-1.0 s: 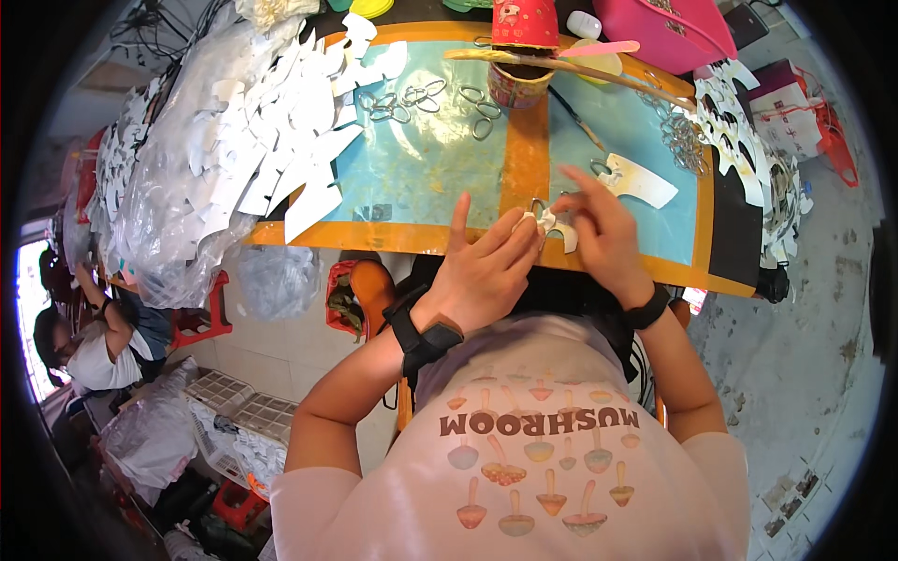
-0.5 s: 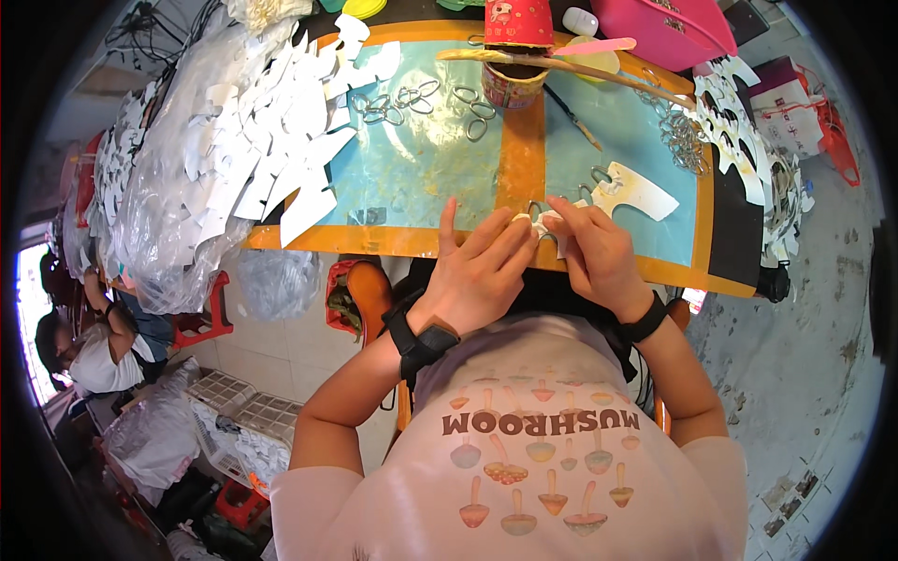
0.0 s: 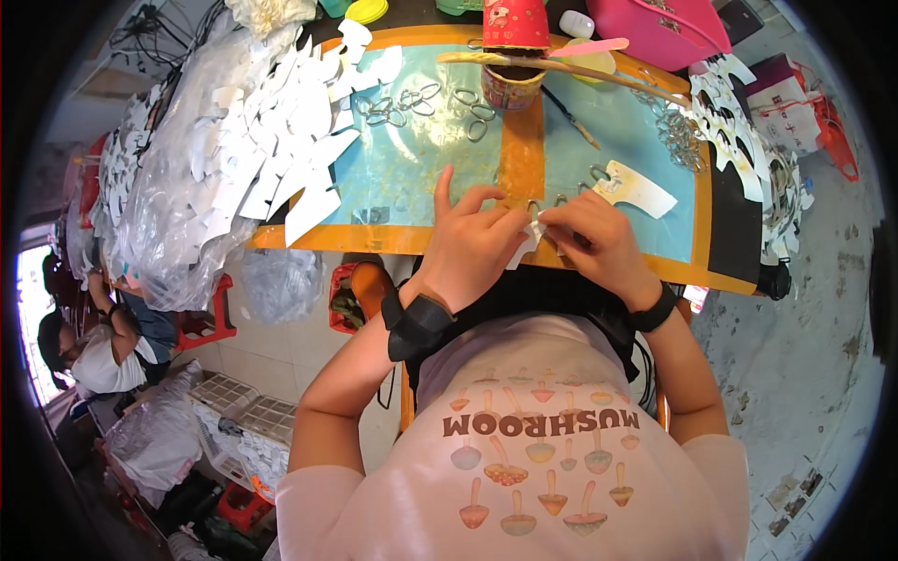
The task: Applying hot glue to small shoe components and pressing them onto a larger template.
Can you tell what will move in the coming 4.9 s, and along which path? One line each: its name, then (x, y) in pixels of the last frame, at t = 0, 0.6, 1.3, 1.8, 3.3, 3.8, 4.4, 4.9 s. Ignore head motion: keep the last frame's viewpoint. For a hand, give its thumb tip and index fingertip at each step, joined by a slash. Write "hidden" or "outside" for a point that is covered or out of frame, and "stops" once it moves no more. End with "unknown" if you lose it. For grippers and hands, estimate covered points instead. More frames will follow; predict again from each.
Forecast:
white notched shoe panel with metal rings: (598, 195) (599, 193) (572, 214) (588, 214) (598, 385) (606, 356) (575, 330) (585, 306)
left hand: (515, 236)/(525, 224) (511, 247)/(521, 222) (498, 256)/(526, 235) (493, 240)/(497, 216) (604, 371)/(611, 368) (611, 352)/(609, 349) (543, 267)/(571, 278) (569, 302)/(573, 279)
right hand: (555, 233)/(546, 215) (553, 231)/(547, 214) (553, 211)/(555, 189) (511, 222)/(510, 211) (636, 352)/(616, 376) (641, 323)/(621, 351) (593, 303)/(580, 309) (612, 298)/(605, 285)

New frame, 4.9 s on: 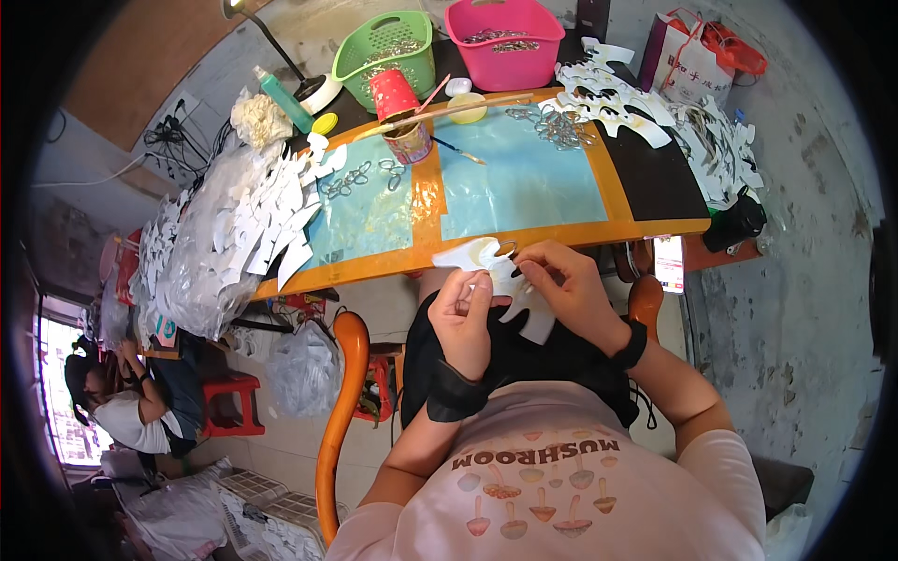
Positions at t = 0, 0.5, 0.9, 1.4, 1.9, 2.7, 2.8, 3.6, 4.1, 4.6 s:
white notched shoe panel with metal rings: (505, 283) (519, 284) (519, 295) (516, 284) (514, 287) (510, 285) (515, 287) (503, 285) (531, 308) (605, 356)
left hand: (484, 279)/(484, 262) (501, 287)/(500, 263) (496, 279)/(506, 267) (511, 281)/(513, 265) (513, 286)/(509, 262) (523, 290)/(515, 271) (527, 294)/(521, 275) (516, 289)/(519, 273) (540, 340)/(547, 317) (603, 374)/(613, 357)
right hand: (526, 267)/(521, 263) (526, 280)/(524, 273) (529, 300)/(530, 285) (535, 289)/(533, 279) (532, 285)/(531, 278) (529, 280)/(530, 276) (530, 279)/(530, 279) (551, 252)/(528, 267) (591, 204)/(563, 219) (571, 157)/(550, 168)

